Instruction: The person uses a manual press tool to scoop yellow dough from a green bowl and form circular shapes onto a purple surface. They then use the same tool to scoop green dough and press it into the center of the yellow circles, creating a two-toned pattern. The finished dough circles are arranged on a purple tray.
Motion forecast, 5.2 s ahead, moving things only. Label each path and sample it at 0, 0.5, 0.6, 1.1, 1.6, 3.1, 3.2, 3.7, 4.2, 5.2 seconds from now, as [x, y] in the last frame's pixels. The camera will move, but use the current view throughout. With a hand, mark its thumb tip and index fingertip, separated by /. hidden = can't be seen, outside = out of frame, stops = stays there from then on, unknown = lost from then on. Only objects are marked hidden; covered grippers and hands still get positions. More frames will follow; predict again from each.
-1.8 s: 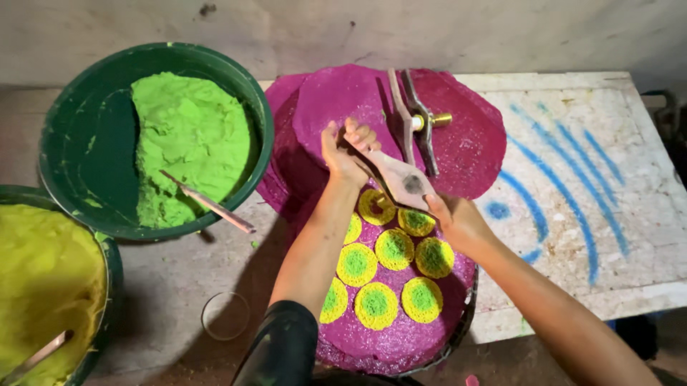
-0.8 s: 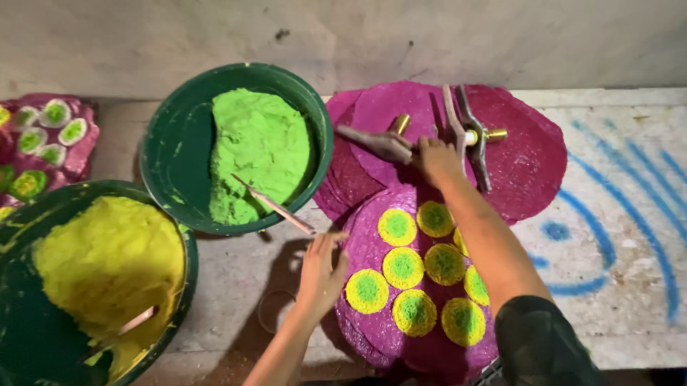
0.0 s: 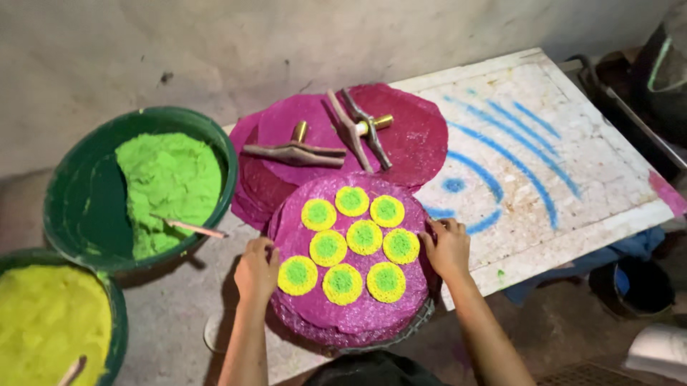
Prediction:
wooden dough press with brass nozzle and white plunger: [361, 129] [361, 129] [361, 129] [361, 129] [361, 129] [361, 129] [361, 129] [361, 129] [361, 129] [376, 119]
purple mat with nine yellow-green dough circles: [349, 253] [347, 247] [359, 243] [524, 164] [584, 85] [519, 79] stops
round woven tray stacked with purple mats: [352, 273] [352, 273] [352, 273] [352, 273] [352, 273] [378, 226] [369, 228] [375, 249] [364, 245] [353, 244]
left hand: [277, 251]/[271, 245] [275, 253]/[269, 246] [285, 246]/[278, 242] [447, 157]/[442, 156] [529, 69]/[524, 70] [316, 281]/[296, 288] [303, 275]/[285, 286] [321, 302]/[317, 288] [320, 301]/[321, 292] [235, 336]/[221, 335]
right hand: [424, 234]/[428, 223] [418, 216]/[420, 213] [423, 206]/[424, 204] [588, 114]/[587, 115] [649, 54]/[650, 53] [389, 228]/[390, 192] [411, 210]/[438, 173] [444, 252]/[431, 248] [429, 237]/[413, 239] [370, 156]/[397, 120]

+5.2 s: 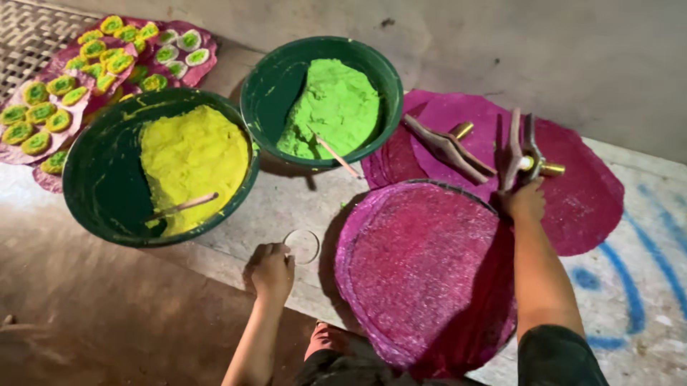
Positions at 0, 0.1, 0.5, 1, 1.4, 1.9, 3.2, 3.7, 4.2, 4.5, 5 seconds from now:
wooden dough press with brass nozzle and white plunger: [523, 161] [522, 160] [565, 150] [406, 253] [395, 237] [405, 235] [532, 247] [498, 281] [482, 282] [487, 289] [497, 285]
round woven tray stacked with purple mats: [427, 277] [427, 277] [427, 277] [427, 277] [427, 277] [427, 277] [427, 277] [428, 265] [415, 241] stops
thin pale ring mold: [302, 247] [297, 244] [365, 250] [350, 238] [350, 238] [350, 238] [358, 209] [357, 200] stops
left hand: [292, 257]/[284, 250] [288, 251]/[281, 245] [348, 246]/[345, 234] [306, 176]/[358, 166] [320, 180]/[333, 186] [340, 187]/[351, 192] [389, 264]/[386, 206] [356, 231]/[355, 216] [375, 264]/[372, 242] [422, 314]/[418, 287] [408, 259]/[401, 263]
right hand: [491, 191]/[546, 175] [494, 187]/[550, 174] [542, 195]/[541, 190] [451, 271]/[431, 303] [425, 245]/[434, 282] [429, 244]/[447, 275] [572, 282]/[506, 289] [481, 323]/[458, 323] [470, 323]/[447, 341] [480, 321]/[450, 344] [482, 324]/[457, 340]

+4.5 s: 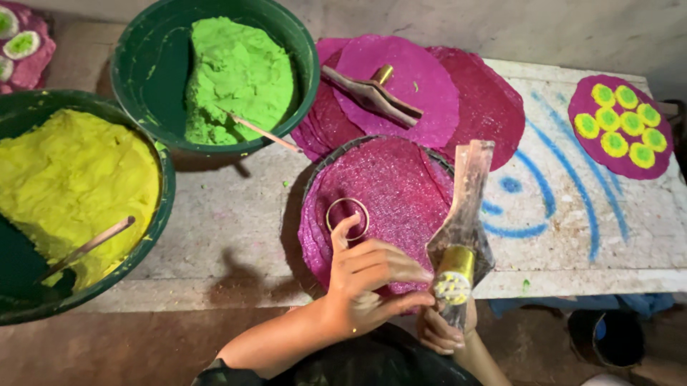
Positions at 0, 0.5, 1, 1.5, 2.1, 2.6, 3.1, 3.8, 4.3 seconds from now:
wooden dough press with brass nozzle and white plunger: [462, 249] [470, 244] [475, 235] [479, 227] [377, 210] [374, 211] [356, 215] [460, 209] [465, 223]
left hand: [432, 302]/[424, 278] [409, 254]/[404, 261] [286, 218]/[279, 194] [351, 248]/[358, 240] [281, 159]/[312, 174] [290, 173]/[310, 186] [271, 170]/[292, 186] [362, 237]/[369, 221] [357, 244]/[366, 226]
right hand: [459, 278]/[444, 309] [464, 281]/[451, 305] [467, 276]/[456, 298] [493, 255]/[444, 271] [414, 214]/[429, 246] [403, 215]/[416, 230] [385, 222]/[390, 231] [494, 239]/[458, 250] [495, 261]/[454, 263]

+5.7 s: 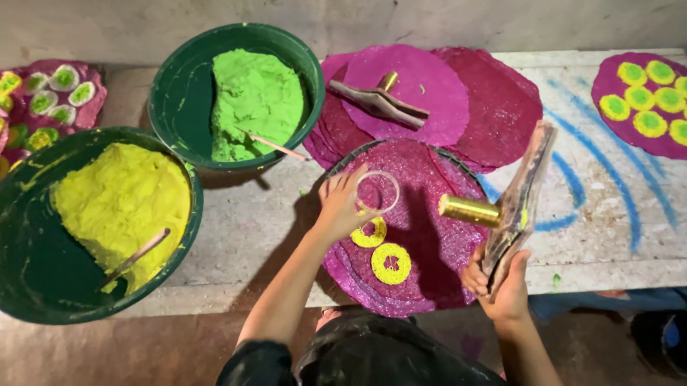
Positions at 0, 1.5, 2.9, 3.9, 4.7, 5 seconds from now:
wooden dough press with brass nozzle and white plunger: [515, 214] [273, 281] [51, 160] outside [41, 243] [51, 250]
left hand: [380, 220]/[365, 166] [240, 209]/[265, 174] outside [7, 291]/[33, 259] [47, 282]/[75, 266] [30, 286]/[62, 262]
right hand: [532, 254]/[479, 258] [308, 311]/[312, 344] [59, 170]/[90, 167] outside/[2, 279] [90, 189]/[65, 179] outside

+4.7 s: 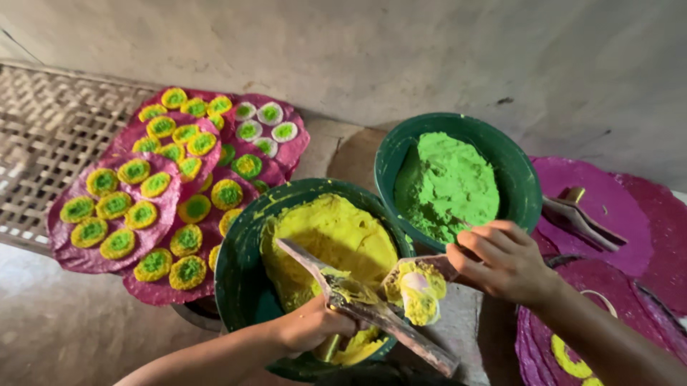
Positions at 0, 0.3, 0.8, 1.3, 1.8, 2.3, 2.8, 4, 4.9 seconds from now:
wooden dough press with brass nozzle and white plunger: [370, 295] [368, 302] [362, 300] [364, 302] [362, 303] [357, 300] [354, 299] [349, 294] [320, 319]
left hand: [350, 331]/[369, 320] [352, 336]/[375, 316] [349, 337]/[370, 318] [350, 337]/[371, 319] [348, 336]/[369, 316] [346, 330]/[363, 310] [343, 330]/[362, 310] [341, 325]/[360, 307] [323, 290]/[318, 262]
right hand: [455, 262]/[449, 251] [458, 318]/[459, 295] [476, 312]/[446, 300] [463, 314]/[433, 332] [478, 308]/[437, 302] [481, 306]/[439, 298] [460, 296]/[415, 317] [459, 307]/[414, 313] [441, 292]/[429, 272]

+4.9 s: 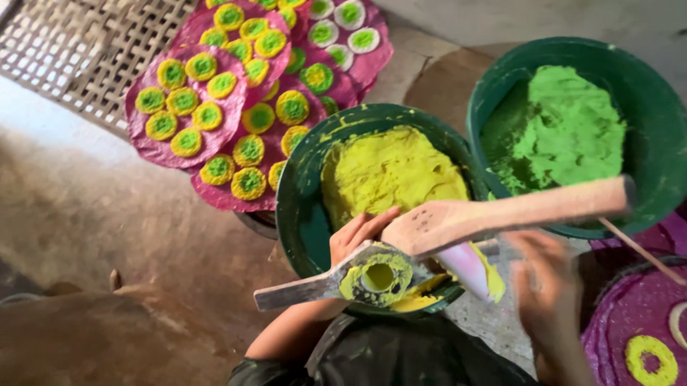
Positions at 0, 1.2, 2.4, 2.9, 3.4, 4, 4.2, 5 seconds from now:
wooden dough press with brass nozzle and white plunger: [384, 266] [300, 224] [387, 205] [368, 193] [366, 196] [353, 195] [362, 193] [353, 170]
wooden spatula with yellow dough on its tip: [427, 285] hidden [465, 205] [448, 220] [437, 224] [424, 212] [382, 217] [418, 182]
left hand: [391, 237]/[392, 207] [314, 214]/[297, 191] [396, 216]/[394, 180] [372, 200]/[376, 173] [369, 214]/[369, 170] [365, 214]/[363, 172] [379, 206]/[378, 170] [364, 180]/[322, 124]
right hand: [523, 266]/[515, 241] [386, 217]/[387, 214] [498, 207]/[487, 195] [523, 229]/[502, 215] [496, 238]/[480, 219] [497, 216]/[469, 200] [405, 221]/[404, 206] [428, 199]/[418, 179]

